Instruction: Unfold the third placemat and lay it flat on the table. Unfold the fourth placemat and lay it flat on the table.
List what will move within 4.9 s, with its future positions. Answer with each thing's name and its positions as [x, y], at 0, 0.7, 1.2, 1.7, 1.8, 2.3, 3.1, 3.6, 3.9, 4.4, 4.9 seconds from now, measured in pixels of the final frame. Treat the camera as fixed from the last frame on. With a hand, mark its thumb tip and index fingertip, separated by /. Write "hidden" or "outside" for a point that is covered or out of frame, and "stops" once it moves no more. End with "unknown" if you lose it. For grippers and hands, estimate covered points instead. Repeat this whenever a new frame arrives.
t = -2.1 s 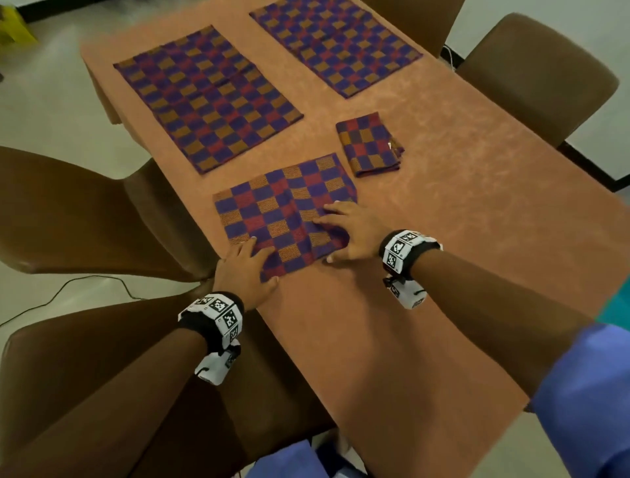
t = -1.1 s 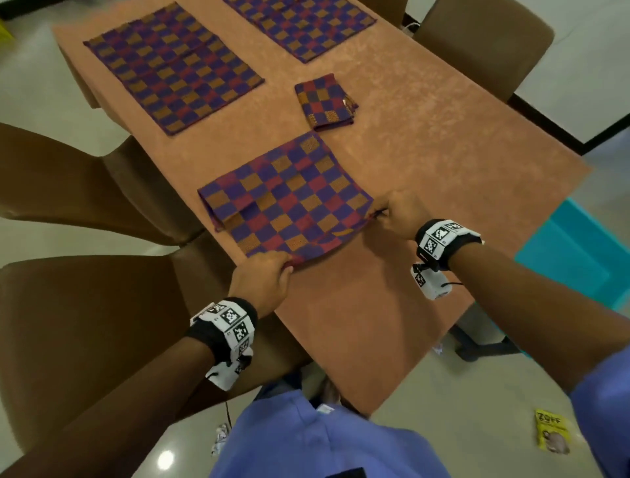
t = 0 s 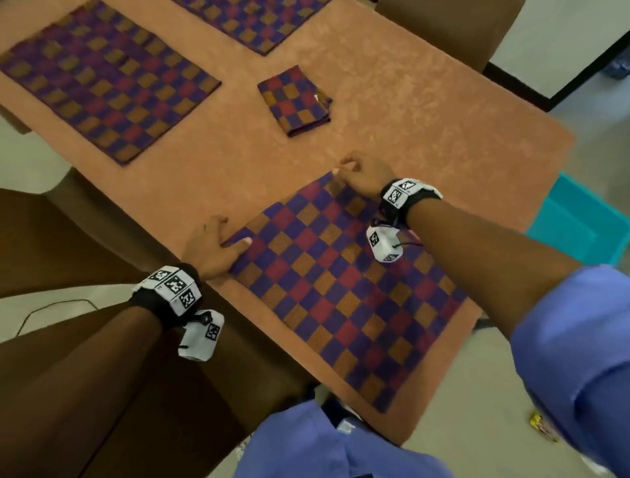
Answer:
purple checkered placemat: [340, 286] [330, 271] [320, 263] [311, 261] stops
purple checkered placemat with tag: [294, 101] [294, 101] [294, 101] [285, 88] [295, 88] [396, 166] [496, 150] [483, 41] [419, 10] [387, 71] [393, 65]
left hand: [253, 238]/[227, 220] [241, 237]/[242, 226] [211, 212]/[206, 207] [257, 210]/[254, 193] [263, 205]/[259, 189] [383, 161]/[374, 138] [497, 77]/[473, 86] outside [353, 9]/outside [401, 124]/[390, 111] [395, 75]/[394, 77]
right hand: [335, 172]/[338, 169] [337, 167]/[303, 153] [296, 154]/[284, 147] [308, 95]/[306, 97] [319, 83]/[317, 84] [413, 107]/[400, 103] [607, 86]/[593, 96] outside [462, 44]/[446, 38] [437, 91]/[418, 80] [435, 72]/[426, 75]

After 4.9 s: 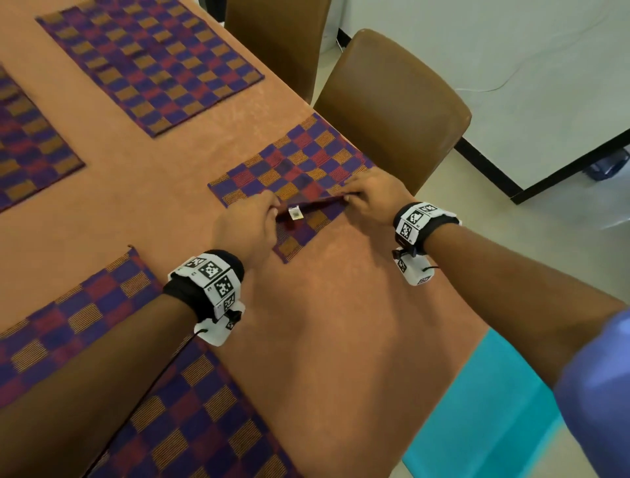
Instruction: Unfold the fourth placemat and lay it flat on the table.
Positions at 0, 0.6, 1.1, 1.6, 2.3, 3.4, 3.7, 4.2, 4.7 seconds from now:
purple checkered placemat with tag: [293, 182] [366, 246] [368, 271] [377, 273] [368, 261] [347, 250] [338, 242] stops
left hand: [274, 208]/[277, 207] [385, 341]/[385, 339] [293, 235]/[275, 224] [279, 213]/[277, 214] [252, 202]/[240, 190] [256, 210]/[245, 185] [336, 283]/[335, 247] [366, 381]/[366, 340] outside
right hand: [346, 196]/[339, 195] [466, 299]/[459, 298] [412, 241]/[397, 230] [368, 152]/[373, 147] [368, 171]/[353, 151] [346, 164]/[342, 145] [377, 255]/[374, 225] [439, 332]/[439, 297] outside

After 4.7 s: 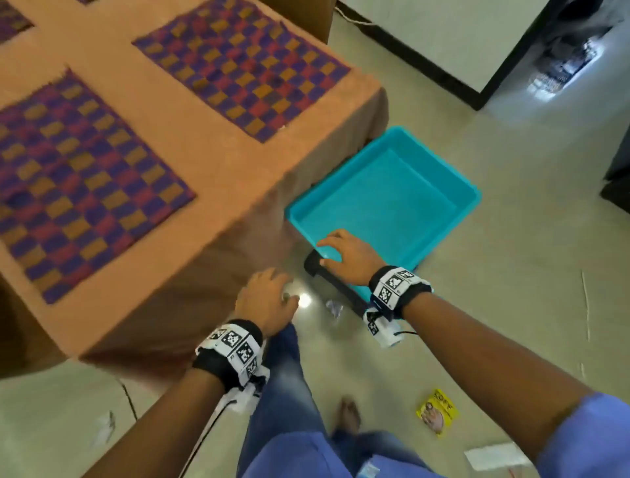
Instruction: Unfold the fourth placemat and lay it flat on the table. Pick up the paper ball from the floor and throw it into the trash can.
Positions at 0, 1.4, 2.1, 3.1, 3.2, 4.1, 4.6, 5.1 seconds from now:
wad of crumpled paper: [335, 309] [324, 335] hidden [191, 438] [170, 449] [76, 408] [53, 371] [30, 296]
crumpled paper ball: hidden hidden [103, 430] [103, 430] [103, 430] [89, 403] hidden hidden
crumpled paper ball: hidden hidden [85, 353] [85, 353] [85, 353] [85, 353] [65, 367] hidden
left hand: [299, 296]/[292, 284] [276, 325]/[274, 320] [242, 451]/[243, 475] outside outside [21, 469]/[23, 460] outside outside
right hand: [322, 263]/[320, 248] [325, 338]/[328, 336] [290, 429]/[291, 438] [195, 439]/[195, 437] [176, 451]/[172, 448] [80, 409]/[85, 404] [61, 374]/[59, 367] [30, 303]/[40, 296]

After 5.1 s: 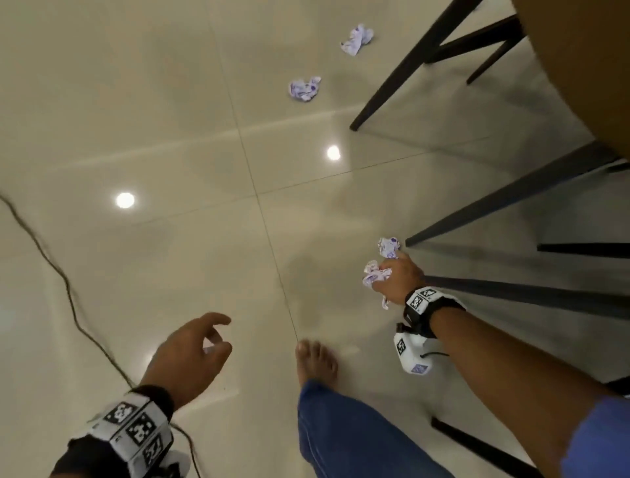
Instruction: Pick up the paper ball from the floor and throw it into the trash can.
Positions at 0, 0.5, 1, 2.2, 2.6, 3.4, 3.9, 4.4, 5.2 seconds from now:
wad of crumpled paper: [375, 275] [357, 262] [273, 85] [296, 83] outside outside outside outside outside
small wad of crumpled paper: [357, 38] [357, 38] [357, 38] [358, 37] outside outside outside outside outside
left hand: [226, 344]/[236, 322] [255, 216]/[262, 209] [100, 31]/[118, 22] [344, 43]/[368, 46] outside outside outside outside outside
right hand: [370, 287]/[378, 277] [349, 268]/[359, 260] [261, 91]/[279, 95] [295, 89]/[306, 85] outside/[333, 1] outside outside outside outside

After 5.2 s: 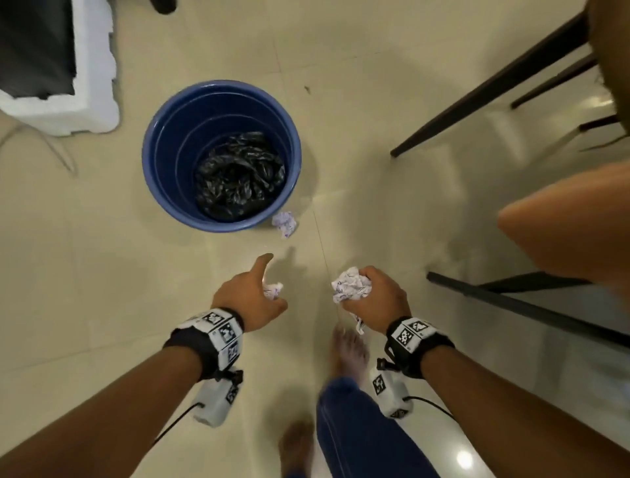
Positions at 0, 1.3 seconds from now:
wad of crumpled paper: [350, 286] [199, 132]
small wad of crumpled paper: [272, 290] [215, 283]
crumpled paper ball: [285, 224] [215, 283]
left hand: [284, 299]/[272, 253] [233, 288]/[218, 280]
right hand: [341, 302]/[354, 283] [182, 163]/[207, 108]

